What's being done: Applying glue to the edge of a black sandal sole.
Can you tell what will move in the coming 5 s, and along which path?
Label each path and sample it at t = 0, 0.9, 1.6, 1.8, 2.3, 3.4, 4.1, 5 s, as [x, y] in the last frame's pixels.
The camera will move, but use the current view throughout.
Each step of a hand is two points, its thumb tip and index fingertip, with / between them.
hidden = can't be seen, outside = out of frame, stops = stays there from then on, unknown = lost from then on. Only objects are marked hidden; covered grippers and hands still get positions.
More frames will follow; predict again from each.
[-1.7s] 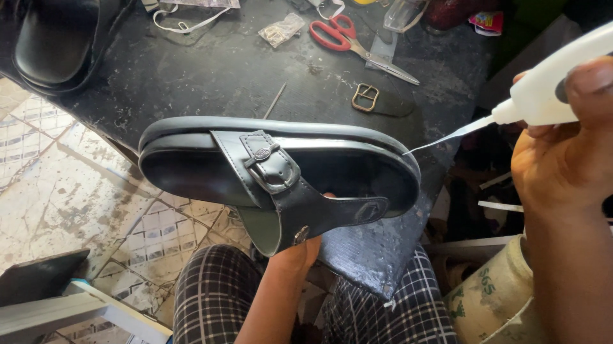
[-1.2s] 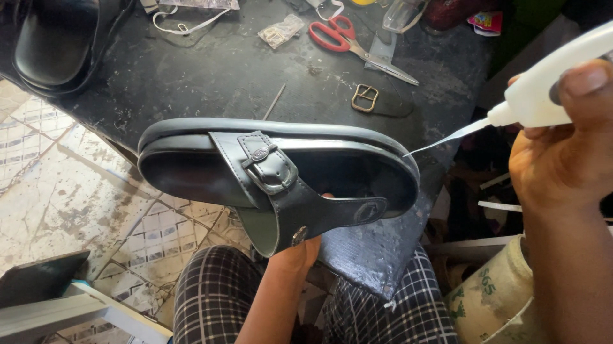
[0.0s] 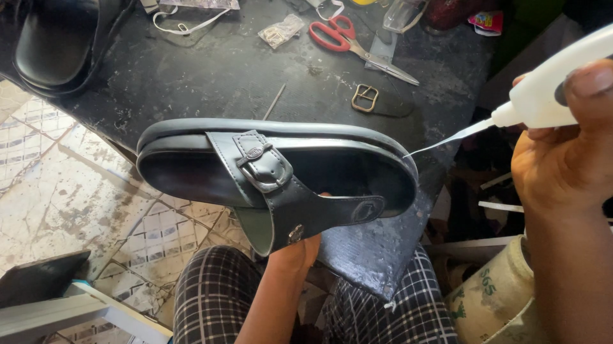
right hand: [569, 93]/[548, 107] [566, 90]/[547, 101] [568, 99]/[555, 111] [568, 93]/[547, 106] [569, 93]/[550, 110] [568, 88]/[549, 105] [563, 97]/[541, 118] [568, 96]/[544, 124]

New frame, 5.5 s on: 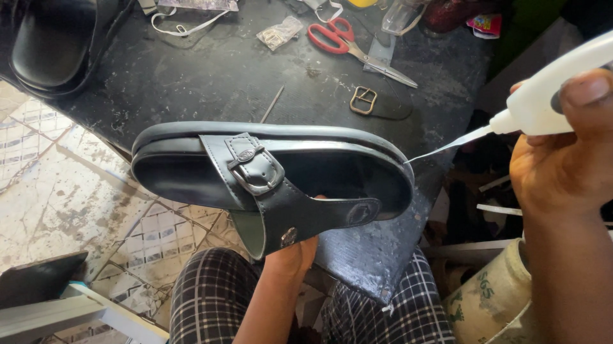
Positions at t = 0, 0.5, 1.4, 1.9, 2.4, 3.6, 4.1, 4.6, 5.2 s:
right hand: [568, 92]/[546, 112] [563, 91]/[538, 119] [564, 94]/[543, 120] [570, 92]/[545, 109] [559, 99]/[539, 125] [560, 98]/[543, 122] [564, 99]/[549, 118] [566, 100]/[551, 122] [564, 108]/[553, 120]

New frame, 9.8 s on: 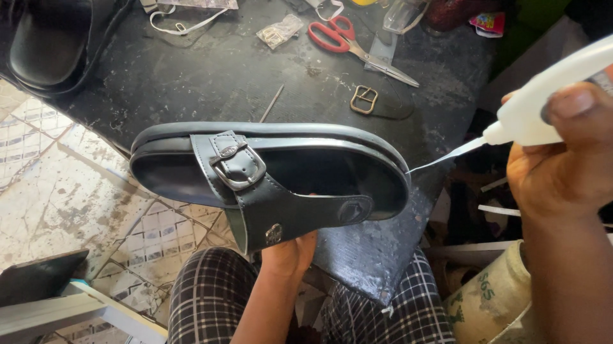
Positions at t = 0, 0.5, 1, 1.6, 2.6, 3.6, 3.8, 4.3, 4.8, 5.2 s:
left hand: [286, 213]/[300, 206] [289, 214]/[300, 208] [285, 210]/[300, 208] [285, 215]/[299, 211] [281, 212]/[297, 210] [270, 220]/[299, 207] [267, 218]/[293, 207] stops

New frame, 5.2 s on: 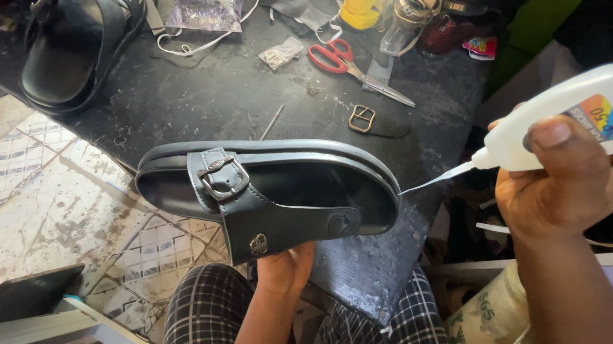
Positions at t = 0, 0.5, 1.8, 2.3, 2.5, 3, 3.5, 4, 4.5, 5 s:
white glue bottle with thin nozzle: [551, 125] [555, 125] [553, 126] [548, 124] [551, 122] [546, 127] [545, 130] [543, 135] [550, 132] [553, 133]
right hand: [542, 132]/[540, 136] [547, 130]/[540, 140] [544, 133]/[535, 143] [541, 132]/[534, 140] [544, 131]/[534, 142] [540, 134]/[533, 130] [538, 139]/[536, 143] [534, 140]/[532, 141] [541, 141]/[540, 140] [546, 140]/[544, 149]

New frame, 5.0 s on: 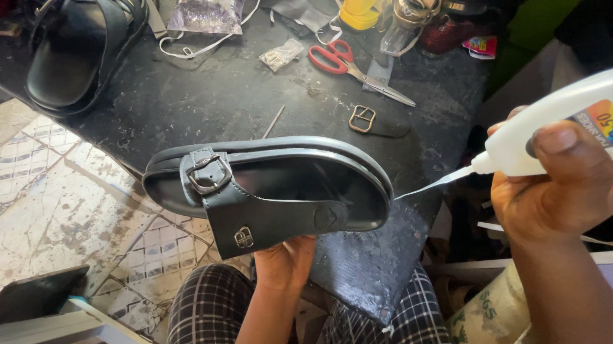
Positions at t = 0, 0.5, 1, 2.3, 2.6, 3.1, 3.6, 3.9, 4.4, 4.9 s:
white glue bottle with thin nozzle: [552, 129] [541, 131] [540, 131] [539, 131] [540, 133] [540, 132] [537, 136] [540, 136] [533, 138] [533, 138]
left hand: [268, 227]/[279, 218] [269, 226]/[277, 219] [270, 225]/[278, 218] [268, 226]/[277, 217] [271, 223]/[278, 215] [273, 222]/[278, 215] [271, 224]/[276, 217] [277, 220]/[275, 211] [285, 220]/[279, 209] [283, 217]/[280, 208]
right hand: [545, 136]/[544, 145] [524, 134]/[530, 136] [521, 133]/[530, 135] [522, 134]/[528, 137] [527, 129]/[537, 131] [527, 129]/[534, 129] [518, 133]/[531, 135] [522, 135]/[536, 136] [518, 131]/[541, 117] [511, 138]/[527, 127]

